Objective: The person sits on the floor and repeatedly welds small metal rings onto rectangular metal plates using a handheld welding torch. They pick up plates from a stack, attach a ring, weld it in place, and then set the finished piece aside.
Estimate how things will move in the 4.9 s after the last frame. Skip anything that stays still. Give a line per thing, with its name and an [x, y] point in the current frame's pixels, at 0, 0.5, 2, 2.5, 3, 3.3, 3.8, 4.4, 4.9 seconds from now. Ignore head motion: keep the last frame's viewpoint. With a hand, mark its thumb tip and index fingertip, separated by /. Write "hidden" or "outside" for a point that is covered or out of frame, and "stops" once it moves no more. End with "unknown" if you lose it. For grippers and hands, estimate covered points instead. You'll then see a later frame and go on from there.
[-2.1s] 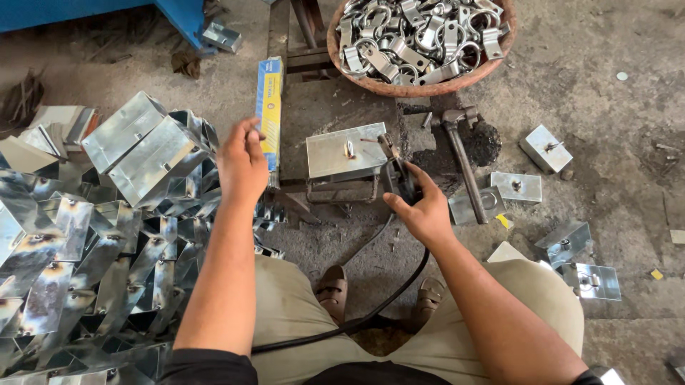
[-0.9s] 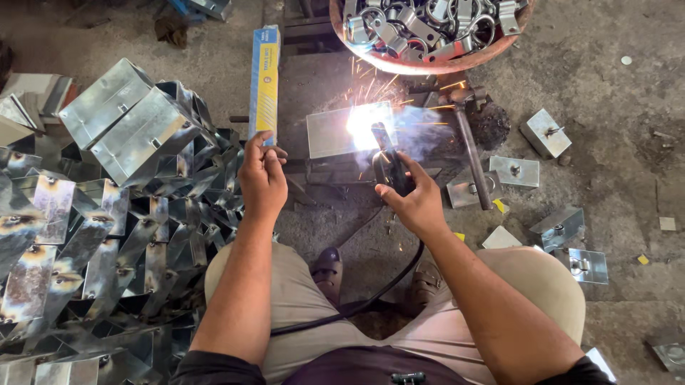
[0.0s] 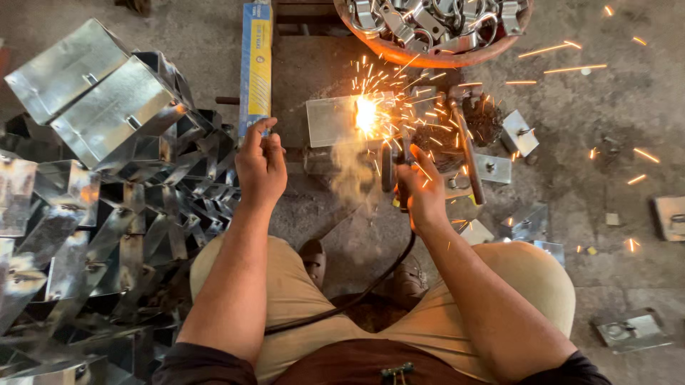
black welding torch: [398, 166] [360, 179] [365, 163] [367, 164] [430, 132] [566, 200] [611, 311] [631, 362] [610, 347]
rectangular metal plate with ring: [347, 120] [347, 120] [347, 120] [347, 120] [347, 120] [347, 120] [362, 106] [367, 136] [547, 181]
left hand: [275, 135]/[274, 122] [278, 136]/[267, 121] [273, 137]/[260, 121] [277, 136]/[263, 119] [297, 131]/[275, 103] [336, 168]/[314, 82] [336, 146]/[313, 74] [392, 179]/[428, 113] [564, 205]/[580, 135]
right hand: [401, 169]/[405, 147] [367, 205]/[368, 172] [372, 186]/[377, 158] [374, 187]/[379, 158] [450, 165]/[459, 118] [630, 192]/[550, 177] [635, 320]/[586, 295] [648, 354]/[643, 352] [664, 338]/[663, 339]

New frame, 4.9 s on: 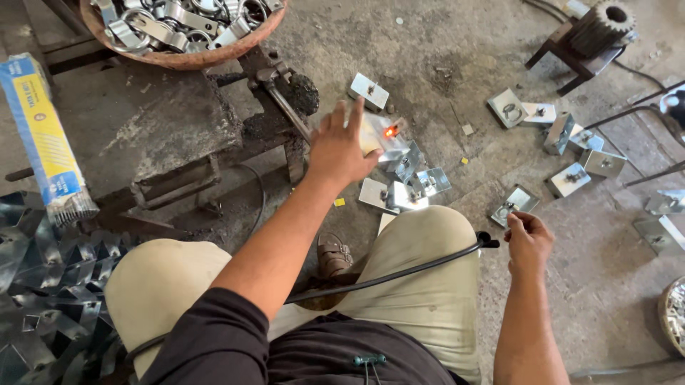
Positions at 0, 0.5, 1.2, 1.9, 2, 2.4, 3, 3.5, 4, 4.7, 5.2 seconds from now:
rectangular metal plate with ring: [385, 135] [364, 189] [364, 189] [364, 189] [364, 189] [364, 189] hidden hidden hidden hidden hidden
slotted rectangular metal plate: hidden hidden hidden outside outside outside outside outside [6, 251] [190, 197] [190, 197]
left hand: [382, 150]/[360, 91] [289, 173]/[258, 134] [219, 258]/[186, 240] [174, 255]/[148, 243] [168, 253]/[143, 240] [93, 233]/[75, 219] outside outside outside/[1, 275] [214, 125]/[199, 119] [209, 13]/[171, 11]
right hand: [512, 214]/[512, 215] [327, 298]/[325, 285] [337, 352]/[322, 343] [326, 337]/[301, 326] [326, 333]/[300, 324] [333, 335]/[307, 328] [294, 263]/[283, 252] [269, 165]/[267, 160] [242, 189]/[238, 184] [244, 191]/[239, 181] [250, 191]/[246, 183]

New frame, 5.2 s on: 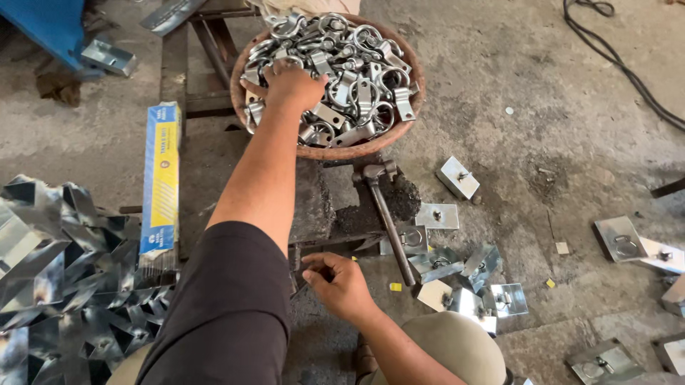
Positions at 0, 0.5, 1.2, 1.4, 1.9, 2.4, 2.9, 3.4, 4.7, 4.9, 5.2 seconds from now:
black welding torch: hidden hidden hidden hidden hidden hidden hidden hidden [558, 221] [388, 223] [307, 238]
slotted rectangular metal plate: [249, 276] [249, 276] [249, 276] [248, 271] [261, 263] [276, 249] [261, 265] [241, 217] [238, 214] stops
metal ring with clip: hidden [320, 150] [250, 234] [246, 242] [258, 229] [271, 229] [257, 241] [242, 210] [242, 206] [240, 206] [237, 206]
metal hammer: [386, 219] [386, 219] [383, 207] [370, 217] [312, 288] outside [346, 269] [383, 211] [359, 238] stops
left hand: [324, 79]/[290, 66] [316, 138]/[315, 139] [247, 212]/[242, 208] [245, 217]/[238, 214] [258, 210]/[254, 206] [263, 211]/[253, 196] [248, 228]/[247, 213] [252, 280]/[244, 257] [234, 195]/[232, 193] [231, 199]/[231, 196] [227, 199]/[228, 194]
right hand: [308, 275]/[307, 262] [346, 241]/[358, 219] [383, 241]/[395, 229] [381, 263]/[387, 263] [321, 324]/[334, 293] outside [365, 297]/[385, 285] [397, 245]/[407, 219] [512, 249]/[538, 215] [374, 251]/[393, 216] [306, 256]/[316, 227]

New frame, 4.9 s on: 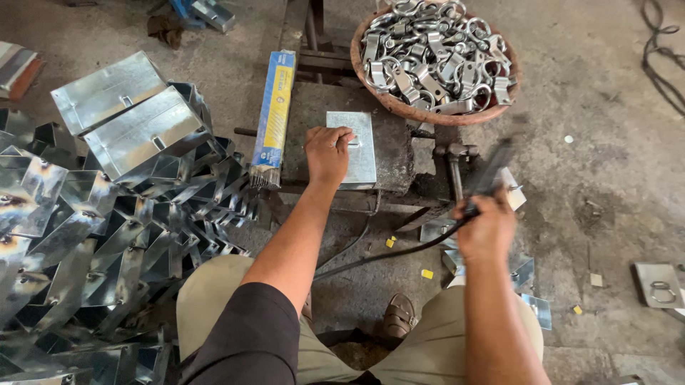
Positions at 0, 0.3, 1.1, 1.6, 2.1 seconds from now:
black welding torch: [489, 176] [412, 178] [382, 178] stops
right hand: [475, 196]/[492, 173] [413, 189]/[417, 173] [374, 197]/[393, 180] [374, 197]/[390, 178] [371, 197]/[387, 178]

